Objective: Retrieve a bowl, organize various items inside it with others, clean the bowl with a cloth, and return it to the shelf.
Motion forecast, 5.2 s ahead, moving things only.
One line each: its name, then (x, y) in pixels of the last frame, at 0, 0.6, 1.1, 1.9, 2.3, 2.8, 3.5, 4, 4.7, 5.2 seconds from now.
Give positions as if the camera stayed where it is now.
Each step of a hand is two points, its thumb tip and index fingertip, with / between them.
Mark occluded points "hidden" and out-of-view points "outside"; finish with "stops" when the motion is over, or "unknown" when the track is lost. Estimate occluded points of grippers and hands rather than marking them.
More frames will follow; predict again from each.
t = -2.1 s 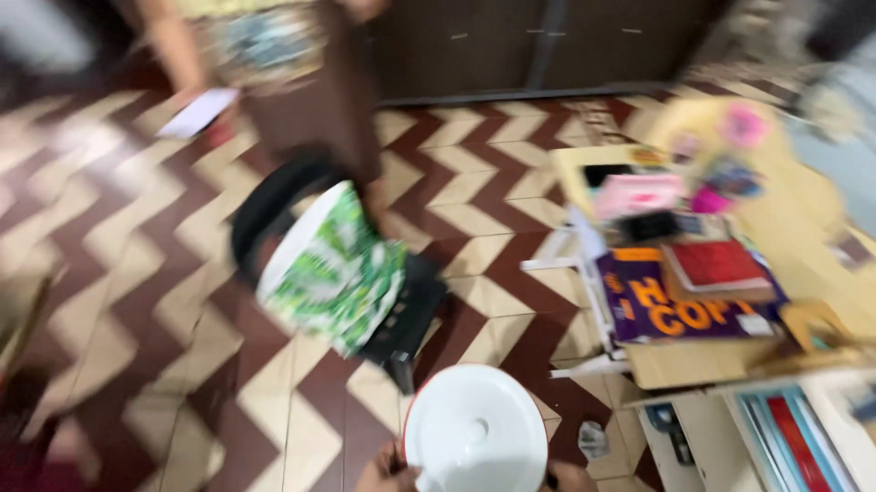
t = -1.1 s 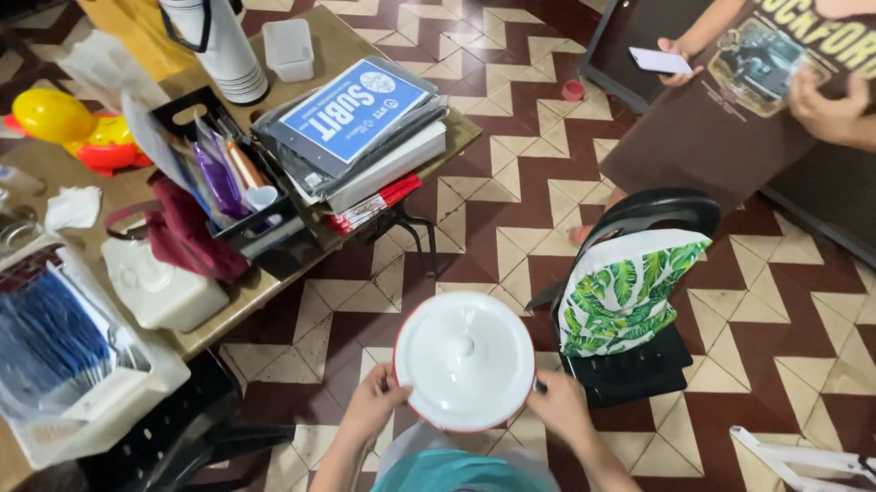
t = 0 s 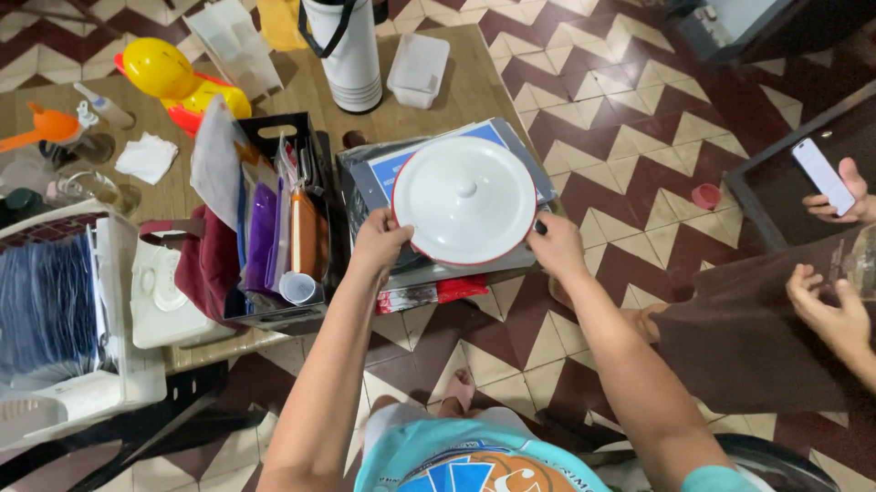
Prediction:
white enamel bowl with red rim: (464, 209) (446, 200) (450, 193) stops
white enamel lid with red rim: (464, 198) (438, 182) (506, 142) (580, 279) (584, 279) (590, 271) (591, 270) (590, 268) (594, 233) (584, 191)
beige zippered coin pouch: hidden hidden (465, 210) (465, 210) (452, 190) (433, 166) (418, 156) (453, 178) (476, 223) (465, 234)
left hand: (413, 230)/(406, 219) (399, 221)/(394, 214) (381, 229)/(372, 214) (447, 214)/(435, 197) (437, 178)/(429, 174) (419, 147)/(413, 147) (404, 143)/(402, 151) (442, 176)/(439, 163) (451, 226)/(448, 206) (423, 200)/(421, 156)
right hand: (524, 229)/(528, 220) (470, 197)/(476, 172) (527, 151)/(537, 141) (600, 277)/(611, 280) (603, 278)/(616, 282) (608, 272)/(619, 275) (608, 270)/(617, 273) (606, 265)/(617, 268) (607, 234)/(618, 228) (595, 190)/(611, 184)

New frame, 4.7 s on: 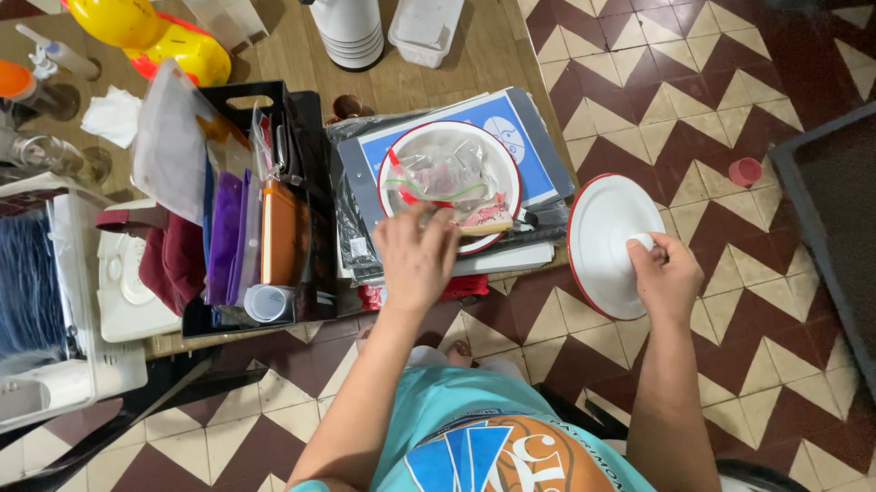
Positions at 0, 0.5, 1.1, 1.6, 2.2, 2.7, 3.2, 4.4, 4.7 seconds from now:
white enamel lid with red rim: (617, 246) (613, 198) (571, 111) (495, 95) (467, 96) (469, 83) stops
beige zippered coin pouch: (482, 219) (469, 229) (469, 229) (469, 229) (469, 229) (469, 229) (469, 229) (467, 213) (476, 177)
clear printed bag with red zipper: (427, 187) (435, 179) (425, 177) (429, 180) (432, 187) (431, 188) (433, 191) (444, 155) (425, 148)
clear bag with green zipper: (449, 171) (449, 171) (449, 171) (449, 171) (449, 171) (449, 171) (464, 50) (435, 71) (435, 71)
left hand: (450, 234)/(448, 213) (420, 197)/(420, 145) (409, 209)/(413, 196) (419, 223)/(416, 206) (415, 227)/(420, 207) (411, 230)/(399, 207) (408, 232)/(399, 213) (436, 139)/(431, 124) (414, 120)/(404, 118)
right hand: (631, 245)/(645, 237) (625, 193)/(644, 185) (568, 110)/(585, 94) (493, 84)/(502, 70) (462, 77)/(468, 68) (479, 180)/(446, 111) (503, 75)/(478, 96) (483, 232)/(477, 186) (509, 179)/(504, 173)

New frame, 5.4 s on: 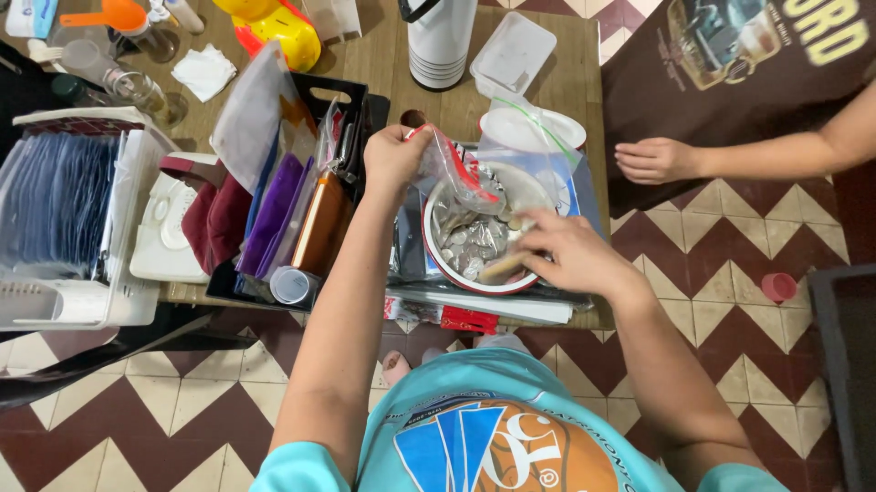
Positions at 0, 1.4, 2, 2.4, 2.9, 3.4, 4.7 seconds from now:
beige zippered coin pouch: (508, 260) (498, 284) stops
clear printed bag with red zipper: (464, 180) (473, 188) (496, 151) (503, 163) (492, 158) (511, 182) (506, 179)
left hand: (431, 128)/(423, 142) (401, 157)/(375, 135) (447, 174)/(460, 175) (447, 174)/(461, 179) (422, 171)/(442, 173) (438, 183)/(458, 178) (420, 179)/(441, 178)
right hand: (527, 257)/(515, 249) (555, 174)/(527, 174) (625, 142)/(590, 126) (562, 193)/(562, 146) (564, 201)/(558, 184) (596, 178)/(573, 178) (581, 189)/(592, 146)

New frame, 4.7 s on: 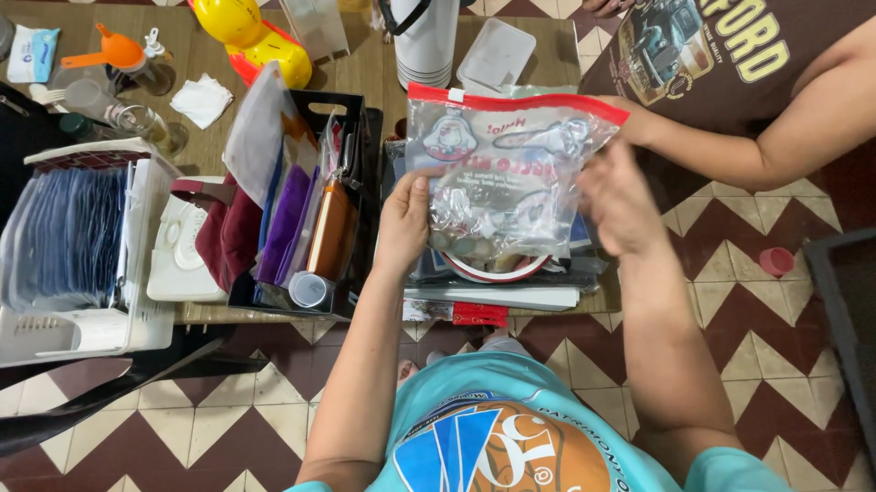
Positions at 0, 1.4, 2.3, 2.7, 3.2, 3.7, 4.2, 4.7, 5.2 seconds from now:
clear printed bag with red zipper: (506, 171) (512, 149) (543, 146) (580, 157) (562, 159) (536, 185) (534, 199) (544, 207) (697, 159)
left hand: (425, 179)/(444, 177) (439, 194)/(459, 182) (492, 261)/(475, 173) (504, 265)/(504, 214) (520, 265)/(510, 199) (517, 261)/(491, 197) (485, 223)/(484, 215) (508, 263)/(490, 233) (441, 199)/(433, 182)
right hand: (578, 172)/(584, 132) (550, 184)/(562, 136) (601, 139)/(619, 96) (672, 172)/(658, 127) (619, 168)/(558, 130) (586, 181)/(544, 153) (574, 190)/(527, 172) (587, 201)/(538, 192) (744, 168)/(691, 123)

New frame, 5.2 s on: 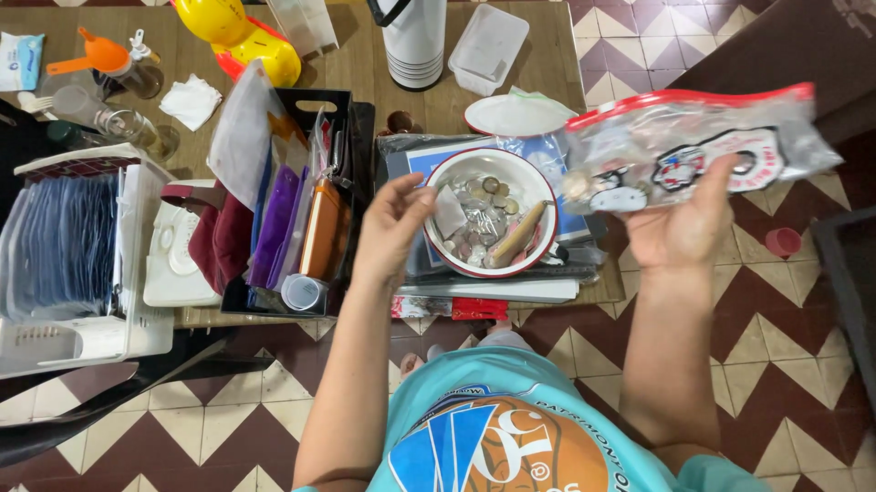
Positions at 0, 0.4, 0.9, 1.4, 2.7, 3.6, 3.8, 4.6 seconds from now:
beige zippered coin pouch: (516, 235) (516, 235) (516, 235) (516, 235) (516, 235) (519, 170) (512, 192) (505, 206)
clear printed bag with red zipper: (688, 148) (550, 167) (511, 169) (506, 149) (484, 159) stops
left hand: (430, 197)/(422, 178) (484, 223)/(484, 178) (476, 217)/(456, 178) (466, 210)/(449, 173) (469, 214)/(469, 208) (531, 213)/(508, 182) (506, 218)/(505, 188) (508, 204)/(502, 191)
right hand: (738, 155)/(683, 108) (574, 171)/(550, 151) (542, 166)/(552, 129) (536, 145)/(539, 125) (528, 191)/(506, 180) (524, 174)/(525, 163) (521, 187)/(522, 173) (508, 184)/(513, 190)

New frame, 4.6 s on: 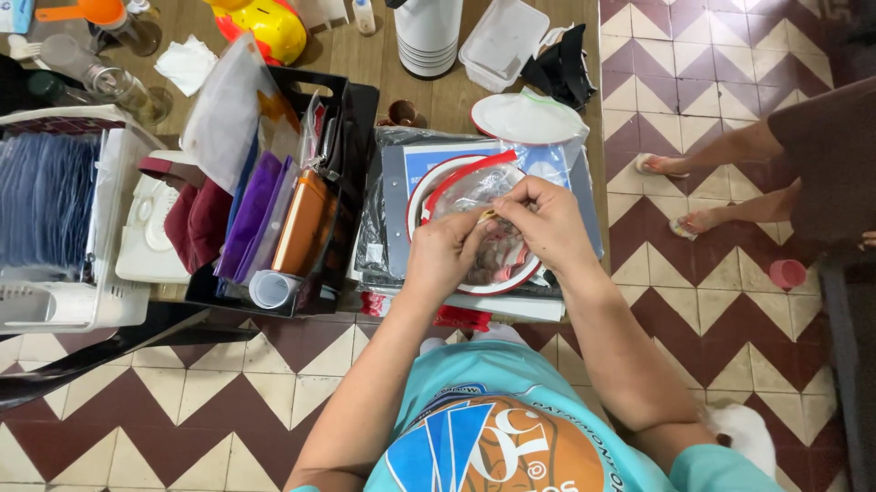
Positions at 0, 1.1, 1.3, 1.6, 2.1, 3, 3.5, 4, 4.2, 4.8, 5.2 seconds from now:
beige zippered coin pouch: (491, 225) (488, 232) (490, 226) (489, 228) (496, 223) (476, 239) (433, 271) (421, 209) (428, 208) (515, 237) (492, 242)
left hand: (493, 226)/(490, 211) (474, 211)/(471, 176) (459, 207)/(459, 173) (459, 216)/(460, 176) (477, 230)/(482, 171) (439, 259)/(440, 247) (417, 280)/(409, 268) (385, 210)/(386, 203) (392, 196)/(395, 190) (480, 244)/(476, 231) (458, 250)/(454, 221)
right hand: (497, 203)/(503, 209) (499, 229)/(505, 181) (510, 223)/(518, 177) (512, 219)/(519, 178) (502, 190)/(492, 176) (439, 260)/(439, 246) (455, 248)/(469, 256) (581, 204)/(585, 180) (620, 217)/(624, 197) (540, 231)/(535, 220) (513, 209)/(510, 175)

